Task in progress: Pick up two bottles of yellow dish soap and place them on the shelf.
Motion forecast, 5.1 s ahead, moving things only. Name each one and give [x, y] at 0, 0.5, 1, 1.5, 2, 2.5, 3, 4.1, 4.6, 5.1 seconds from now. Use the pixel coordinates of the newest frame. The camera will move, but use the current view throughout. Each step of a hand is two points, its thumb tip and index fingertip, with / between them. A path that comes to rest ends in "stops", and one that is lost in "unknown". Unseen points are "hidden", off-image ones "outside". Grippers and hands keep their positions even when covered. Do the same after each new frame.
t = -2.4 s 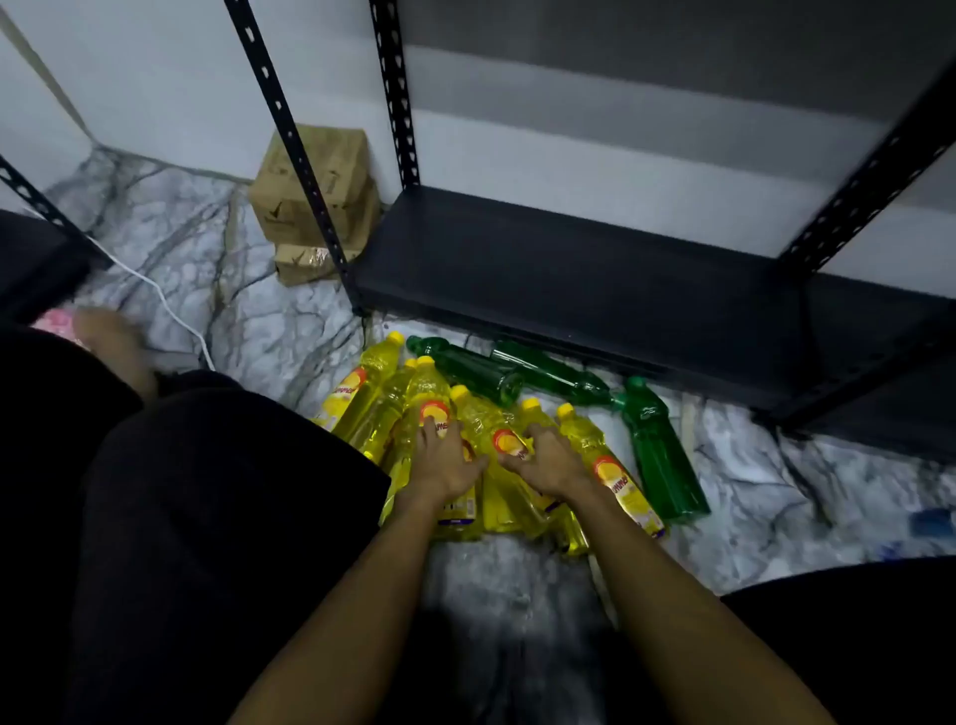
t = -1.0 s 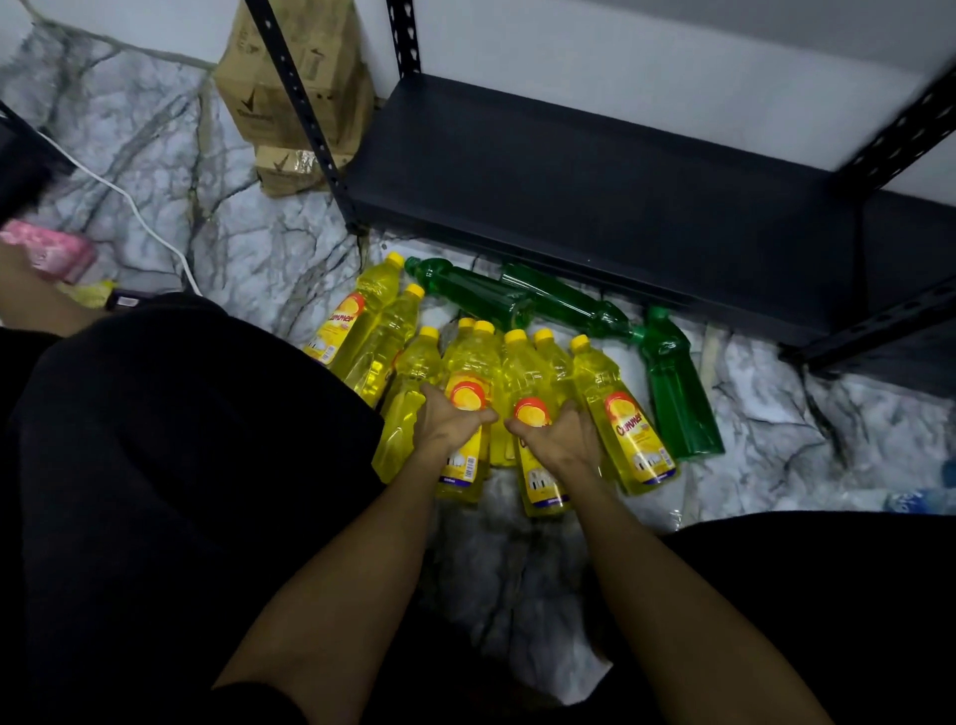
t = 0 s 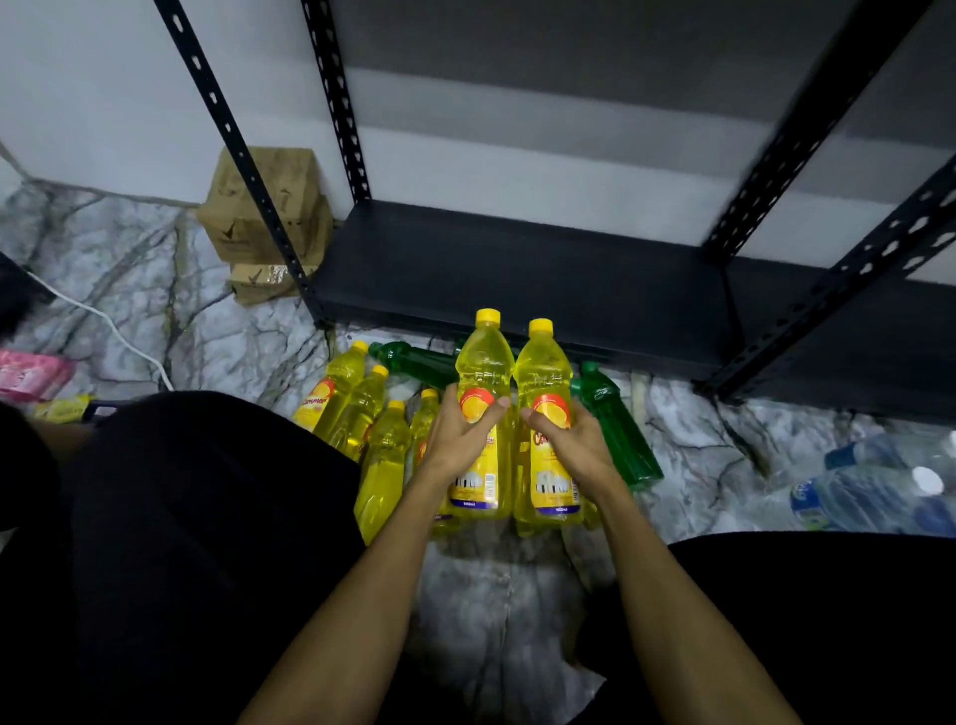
yellow dish soap bottle: [480, 416] [536, 232] outside outside outside outside outside outside stops
yellow dish soap bottle: [547, 423] [655, 234] outside outside outside outside outside outside stops
left hand: [509, 393]/[462, 379] [578, 211]/[537, 181] outside outside outside outside outside [596, 185]/[574, 122] [478, 428]/[460, 398] [462, 474]/[445, 444]
right hand: [520, 407]/[539, 401] [613, 226]/[641, 211] outside outside outside outside outside [644, 186]/[677, 138] [512, 414]/[531, 385] [480, 466]/[498, 436]

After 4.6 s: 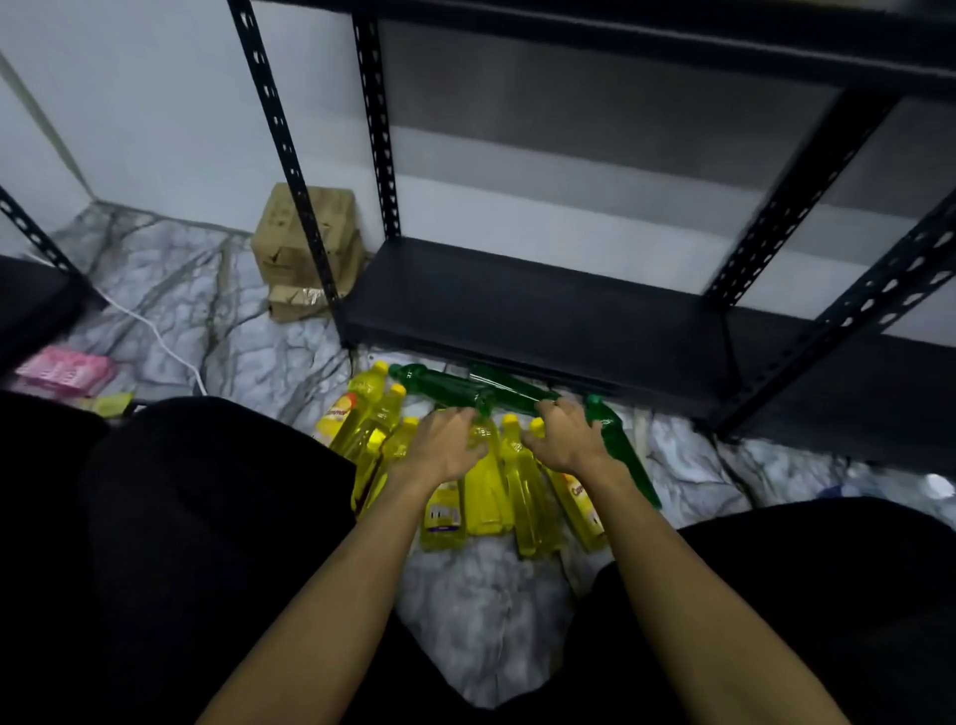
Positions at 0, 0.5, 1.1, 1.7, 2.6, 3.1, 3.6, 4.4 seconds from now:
yellow dish soap bottle: [444, 490] [444, 490] [445, 475] [442, 520] [440, 522] [446, 541] [474, 449] outside
yellow dish soap bottle: [484, 478] [484, 478] [483, 471] [484, 512] [484, 518] [491, 530] [530, 447] outside
left hand: [489, 442]/[474, 415] [470, 488]/[456, 460] [462, 530]/[455, 484] [462, 538]/[421, 498] [460, 515]/[417, 506] [465, 527]/[433, 522] [498, 430]/[462, 420] outside
right hand: [521, 431]/[539, 407] [487, 482]/[505, 456] [470, 525]/[477, 481] [473, 540]/[507, 505] [467, 512]/[491, 518] [477, 531]/[490, 527] [512, 441]/[531, 441] outside

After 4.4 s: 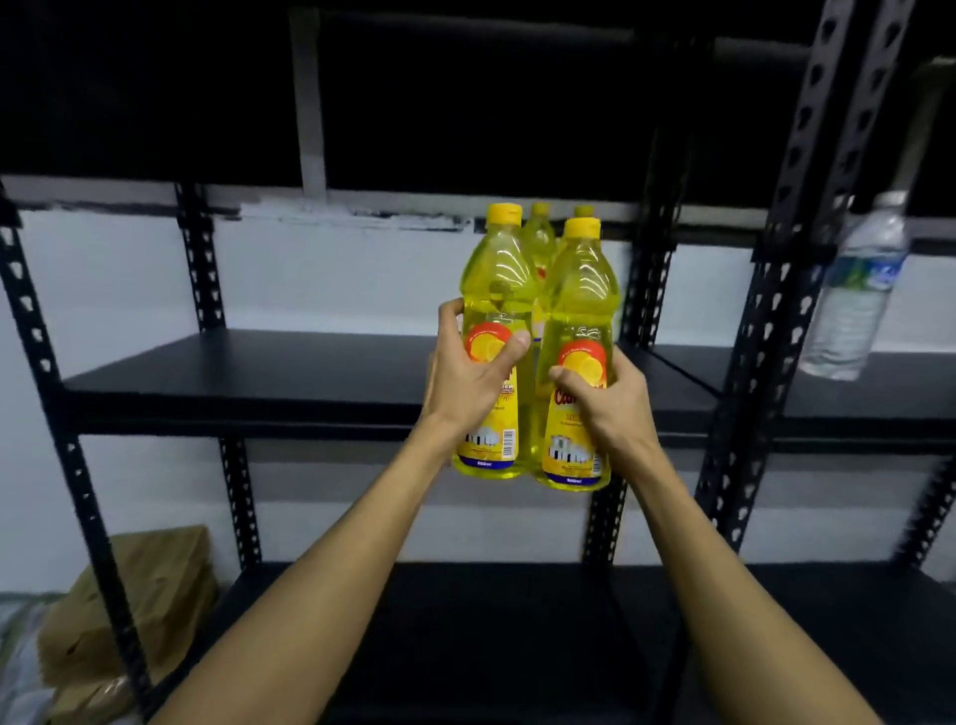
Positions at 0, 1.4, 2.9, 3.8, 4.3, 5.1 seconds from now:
yellow dish soap bottle: [494, 344] [535, 283] hidden hidden hidden hidden
yellow dish soap bottle: [578, 356] [581, 285] hidden hidden hidden hidden
left hand: [526, 333]/[482, 306] [554, 289]/[525, 259] outside outside outside outside
right hand: [550, 368]/[570, 350] [561, 315]/[585, 294] outside outside outside outside

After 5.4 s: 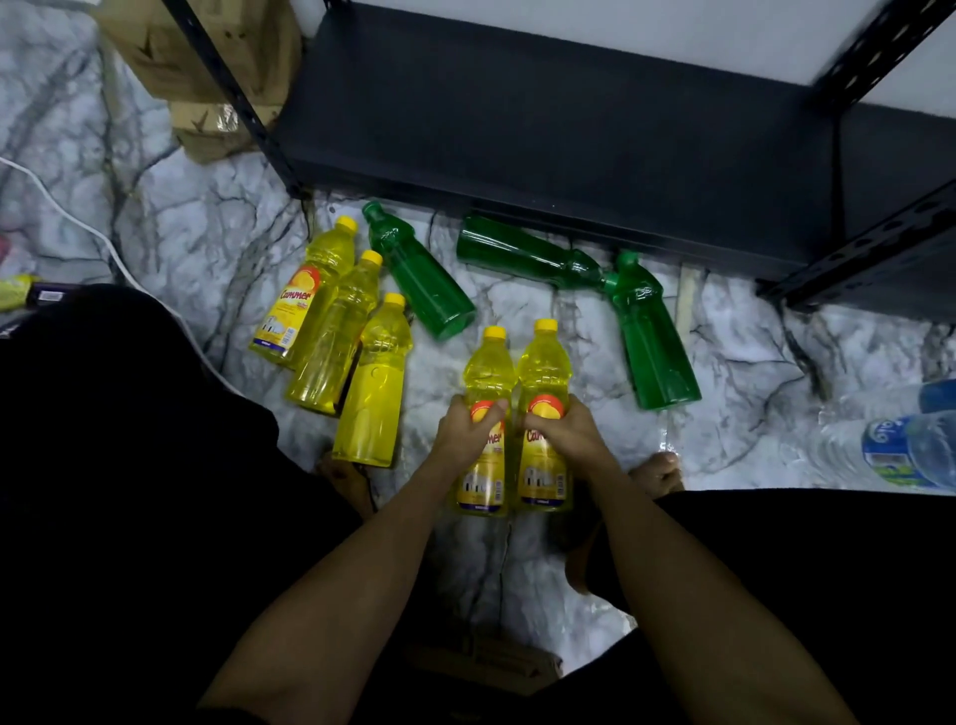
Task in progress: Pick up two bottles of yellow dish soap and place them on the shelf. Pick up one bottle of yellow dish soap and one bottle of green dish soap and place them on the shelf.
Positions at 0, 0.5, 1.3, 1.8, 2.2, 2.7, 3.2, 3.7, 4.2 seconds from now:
yellow dish soap bottle: [485, 422] [528, 279] hidden hidden hidden hidden hidden hidden hidden
yellow dish soap bottle: [545, 417] [616, 305] hidden hidden hidden hidden hidden hidden hidden
left hand: [504, 399]/[482, 405] [567, 251]/[528, 258] unknown
right hand: [516, 422]/[536, 405] [578, 325]/[610, 292] unknown

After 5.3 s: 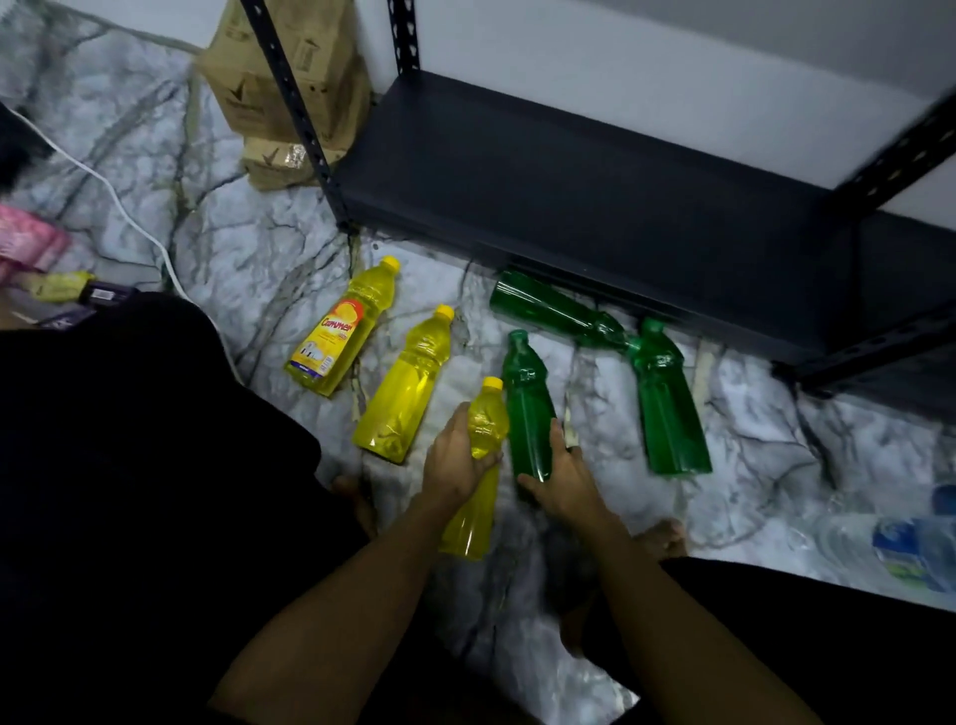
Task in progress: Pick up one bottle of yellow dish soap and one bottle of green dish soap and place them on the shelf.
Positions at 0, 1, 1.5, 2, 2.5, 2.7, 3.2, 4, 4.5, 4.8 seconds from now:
yellow dish soap bottle: [476, 469] [495, 478] [498, 475] [506, 459] [517, 451] [539, 410] [733, 248] hidden hidden hidden
green dish soap bottle: [529, 411] [550, 476] [552, 473] [559, 469] [571, 467] [608, 436] outside hidden hidden hidden
left hand: [500, 455]/[466, 409] [494, 479]/[488, 456] [511, 461]/[479, 449] [530, 450]/[490, 439] [541, 451]/[508, 434] [566, 406]/[531, 380] [775, 248]/[689, 192] unknown
right hand: [515, 477]/[559, 419] [519, 496]/[549, 485] [523, 469]/[558, 478] [535, 459]/[565, 464] [549, 447]/[556, 458] [572, 419]/[591, 415] [793, 239]/[871, 218] unknown

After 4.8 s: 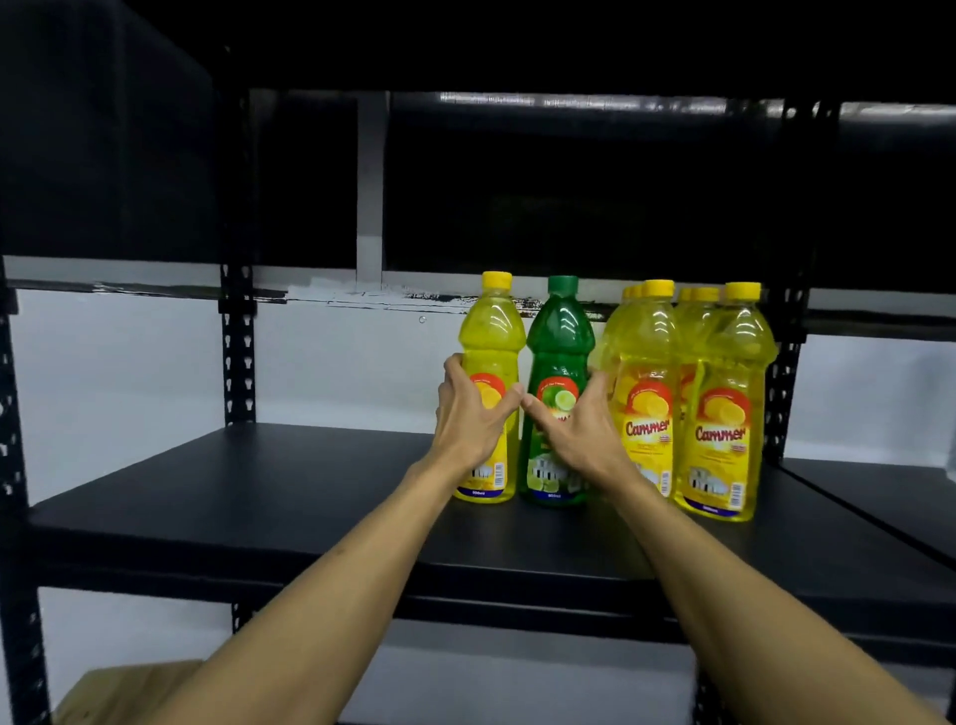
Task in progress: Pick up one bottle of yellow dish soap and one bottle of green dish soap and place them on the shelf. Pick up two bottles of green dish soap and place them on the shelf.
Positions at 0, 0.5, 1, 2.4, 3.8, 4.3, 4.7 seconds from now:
yellow dish soap bottle: [488, 389] [501, 371] [503, 367] [498, 427] hidden hidden hidden
green dish soap bottle: [559, 392] [552, 372] [554, 368] [567, 432] hidden hidden hidden
left hand: [524, 382]/[471, 357] [525, 374]/[480, 345] [524, 370]/[481, 344] outside outside outside outside
right hand: [520, 394]/[576, 367] [528, 379]/[575, 360] [520, 370]/[576, 357] outside outside outside outside

